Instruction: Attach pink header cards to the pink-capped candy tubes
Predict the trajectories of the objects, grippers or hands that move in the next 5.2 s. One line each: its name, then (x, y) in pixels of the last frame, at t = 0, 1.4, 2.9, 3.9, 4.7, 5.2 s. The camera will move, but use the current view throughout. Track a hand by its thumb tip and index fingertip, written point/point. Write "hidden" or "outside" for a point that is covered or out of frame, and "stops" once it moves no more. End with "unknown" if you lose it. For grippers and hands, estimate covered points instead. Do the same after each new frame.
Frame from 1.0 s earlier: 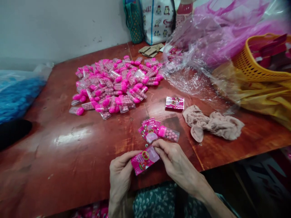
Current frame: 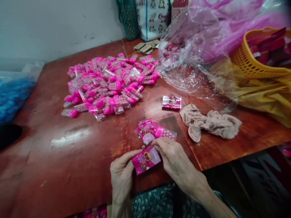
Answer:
pink printed header sleeve: (146, 160) (131, 156) (135, 152) (134, 136) (136, 136) (145, 140)
clear candy tube with pink cap: (165, 134) (166, 133) (158, 148) (154, 146) (151, 145) (154, 154)
left hand: (138, 158)/(139, 152) (124, 153)/(120, 150) (117, 157)/(132, 145) (138, 139)/(143, 139) (142, 142)/(144, 140) (151, 149)/(150, 144)
right hand: (160, 150)/(151, 145) (162, 135)/(164, 135) (152, 149)/(147, 146) (148, 147)/(146, 144) (149, 145)/(147, 139) (158, 149)/(156, 142)

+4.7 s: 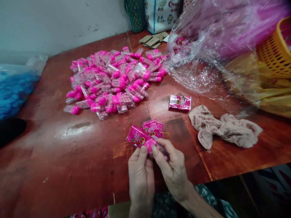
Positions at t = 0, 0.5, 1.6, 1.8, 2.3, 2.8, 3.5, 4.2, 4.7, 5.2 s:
pink printed header sleeve: (140, 139) (150, 145) (169, 158) (176, 162) (177, 163) (166, 158) (173, 156) (174, 154) (158, 146) (143, 157)
clear candy tube with pink cap: (157, 150) (159, 162) (158, 180) (160, 182) (163, 182) (154, 179) (165, 177) (164, 176) (158, 171) (160, 178)
left hand: (146, 146)/(149, 144) (158, 156)/(155, 150) (159, 185)/(160, 178) (161, 187)/(163, 179) (161, 188)/(164, 180) (154, 184)/(154, 173) (159, 176)/(162, 173) (163, 177)/(165, 174) (154, 170)/(155, 168) (148, 172)/(147, 163)
right hand: (155, 150)/(153, 143) (164, 156)/(162, 148) (156, 176)/(156, 177) (161, 180)/(160, 179) (161, 175)/(163, 181) (160, 180)/(154, 179) (164, 172)/(156, 166) (176, 167)/(169, 177) (160, 172)/(153, 168) (164, 183)/(157, 178)

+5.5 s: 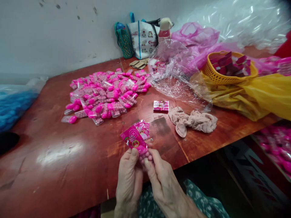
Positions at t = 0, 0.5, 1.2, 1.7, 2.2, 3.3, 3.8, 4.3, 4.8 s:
pink printed header sleeve: (134, 140) (132, 143) (142, 144) (143, 141) (144, 142) (147, 139) stops
clear candy tube with pink cap: (145, 157) (141, 161) (147, 165) (147, 161) (148, 161) (148, 158) (146, 161) (145, 162) (144, 163)
left hand: (139, 148)/(144, 145) (134, 149)/(141, 147) (143, 149)/(142, 160) (146, 151)/(149, 155) (147, 151)/(151, 156) (146, 149)/(151, 154) (143, 150)/(149, 160) (142, 150)/(147, 161) (141, 152)/(144, 150)
right hand: (149, 166)/(144, 152) (147, 159)/(142, 159) (154, 159)/(148, 161) (154, 152)/(148, 153) (155, 151)/(150, 156) (156, 149)/(152, 156) (155, 152)/(151, 158) (155, 154)/(149, 157) (157, 156)/(150, 157)

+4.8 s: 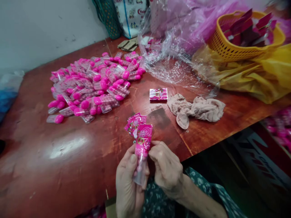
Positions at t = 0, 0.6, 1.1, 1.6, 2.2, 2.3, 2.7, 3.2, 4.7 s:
pink printed header sleeve: (144, 139) (144, 140) (140, 138) (142, 136) (128, 137) (128, 138) (128, 143) (127, 146) (135, 141)
clear candy tube with pink cap: (140, 165) (145, 164) (144, 161) (145, 159) (140, 151) (140, 153) (144, 155) (145, 159) (145, 160)
left hand: (136, 153)/(141, 149) (144, 155)/(152, 158) (144, 155)/(146, 151) (146, 154)/(148, 152) (139, 151)/(135, 145) (138, 152)/(134, 146) (132, 152)/(133, 145) (141, 151)/(148, 150) (140, 150)/(147, 141)
right hand: (155, 157)/(146, 160) (157, 154)/(149, 157) (157, 150)/(150, 148) (154, 150)/(147, 150) (140, 158)/(141, 154) (139, 159)/(138, 155) (144, 159)/(142, 159) (145, 166)/(142, 152) (146, 152)/(144, 169)

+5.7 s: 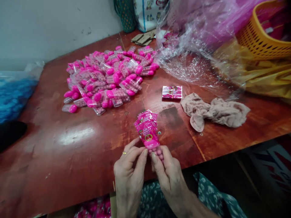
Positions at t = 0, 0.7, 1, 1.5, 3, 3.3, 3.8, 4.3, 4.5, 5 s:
pink printed header sleeve: (149, 136) (144, 139) (141, 138) (150, 141) (142, 133) (143, 131) (142, 130) (145, 130) (149, 129) (152, 128)
clear candy tube with pink cap: (156, 154) (156, 156) (149, 161) (154, 164) (156, 148) (153, 148) (154, 148) (157, 148) (159, 147) (160, 146)
left hand: (147, 153)/(149, 150) (151, 151)/(154, 144) (144, 148)/(147, 149) (152, 149)/(151, 154) (145, 145)/(147, 146) (145, 148)/(143, 144) (145, 145)/(145, 144) (148, 145)/(141, 139) (151, 145)/(152, 139) (151, 144)/(158, 143)
right hand: (155, 156)/(151, 158) (153, 161)/(149, 147) (159, 156)/(151, 150) (167, 156)/(159, 159) (157, 158)/(150, 144) (158, 158)/(154, 138) (158, 158)/(155, 143) (158, 159)/(157, 141) (159, 158)/(158, 140) (160, 156)/(160, 139)

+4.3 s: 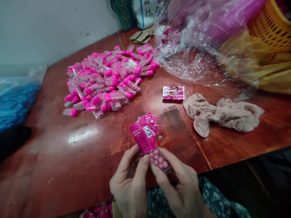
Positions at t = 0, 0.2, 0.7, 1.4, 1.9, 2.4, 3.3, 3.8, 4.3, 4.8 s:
pink printed header sleeve: (144, 136) (148, 136) (152, 134) (150, 133) (150, 131) (151, 131) (153, 130) (154, 132) (150, 134) (148, 138)
clear candy tube with pink cap: (157, 157) (159, 156) (160, 155) (161, 154) (160, 150) (161, 150) (162, 150) (163, 151) (158, 154) (155, 162)
left hand: (147, 154)/(139, 147) (150, 154)/(151, 148) (151, 152)/(158, 151) (149, 149)/(152, 145) (148, 148)/(149, 142) (149, 147)/(153, 142) (151, 144)/(153, 148) (152, 148)/(156, 150) (148, 150)/(151, 153) (143, 153)/(149, 160)
right hand: (158, 170)/(156, 150) (159, 168)/(157, 148) (161, 165)/(160, 147) (160, 161)/(160, 144) (159, 156)/(160, 142) (160, 157)/(159, 142) (160, 155)/(160, 142) (162, 159)/(162, 144) (158, 158)/(153, 160) (154, 166)/(151, 173)

